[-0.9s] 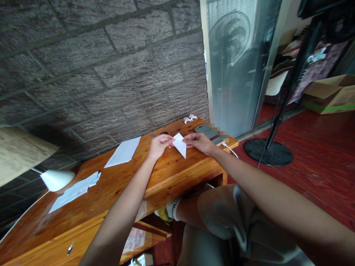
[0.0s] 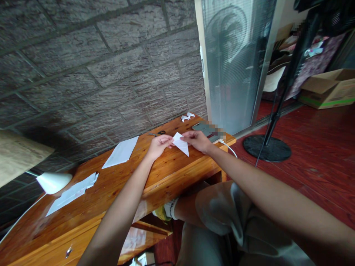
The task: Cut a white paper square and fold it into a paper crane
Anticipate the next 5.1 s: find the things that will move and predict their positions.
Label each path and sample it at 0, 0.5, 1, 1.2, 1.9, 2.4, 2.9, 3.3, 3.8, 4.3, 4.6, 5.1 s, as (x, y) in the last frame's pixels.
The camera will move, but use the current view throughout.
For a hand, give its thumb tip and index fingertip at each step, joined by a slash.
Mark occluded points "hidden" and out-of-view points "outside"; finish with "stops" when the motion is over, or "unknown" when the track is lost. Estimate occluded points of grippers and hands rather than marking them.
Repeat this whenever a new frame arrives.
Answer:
left hand: (174, 140)/(173, 139) (172, 137)/(172, 137) (173, 137)/(173, 136) (172, 137)/(174, 134) (174, 137)/(174, 142) (174, 138)/(176, 139) (175, 138)/(175, 144) (171, 135)/(173, 139) (170, 135)/(173, 141) (175, 138)/(177, 144) (176, 140)/(178, 143) (174, 137)/(175, 139)
right hand: (180, 139)/(180, 138) (179, 142)/(179, 140) (178, 143)/(178, 141) (179, 143)/(178, 140) (180, 140)/(179, 140) (180, 140)/(179, 140) (179, 141)/(178, 142) (178, 141)/(178, 145) (178, 140)/(181, 146) (181, 141)/(183, 146) (180, 142)/(184, 147) (191, 121)/(193, 125)

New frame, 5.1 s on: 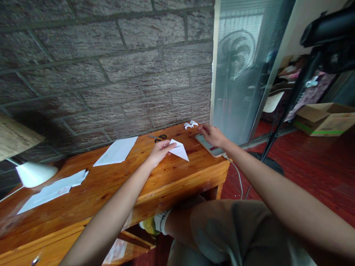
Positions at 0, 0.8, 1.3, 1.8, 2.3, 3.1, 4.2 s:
folded white origami paper: (179, 150) (179, 148) (178, 148) (178, 148) (160, 133) (151, 140) (151, 136)
left hand: (178, 144)/(177, 146) (175, 144)/(175, 140) (176, 144)/(176, 140) (174, 144)/(174, 140) (156, 133)/(156, 130) (150, 137)/(151, 137) (150, 138)/(150, 138)
right hand: (197, 130)/(197, 134) (211, 131)/(211, 134) (207, 135)/(207, 131) (208, 131)/(209, 130) (162, 119)/(165, 122) (150, 134)/(151, 135) (153, 139)/(152, 136)

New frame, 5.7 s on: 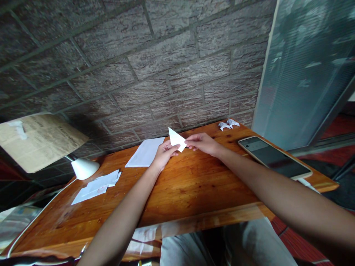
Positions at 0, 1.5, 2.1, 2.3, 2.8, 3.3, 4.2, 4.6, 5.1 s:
folded white origami paper: (177, 140) (178, 143) (178, 145) (178, 146) (178, 149) stops
left hand: (180, 146)/(180, 141) (177, 143)/(178, 140) (175, 139)/(179, 136) (175, 139)/(180, 135) (175, 139)/(179, 142) (171, 136)/(179, 137) (178, 144)/(182, 140) stops
right hand: (184, 142)/(184, 144) (183, 144)/(183, 144) (182, 146)/(183, 145) (181, 146)/(181, 146) (180, 148)/(179, 147) (182, 147)/(179, 145) (181, 143)/(181, 147) (182, 145)/(180, 147) (182, 145)/(180, 146)

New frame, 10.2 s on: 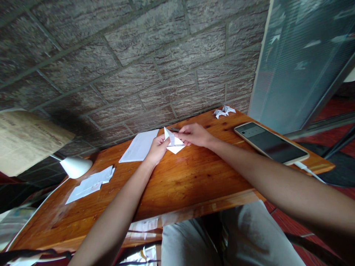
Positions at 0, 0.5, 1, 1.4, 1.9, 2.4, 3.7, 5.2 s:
right hand: (173, 135)/(177, 138) (175, 134)/(177, 135) (175, 134)/(177, 136) (177, 136)/(176, 136) (175, 140)/(175, 140) (174, 138)/(178, 140) (175, 137)/(176, 136) (177, 142)/(174, 135)

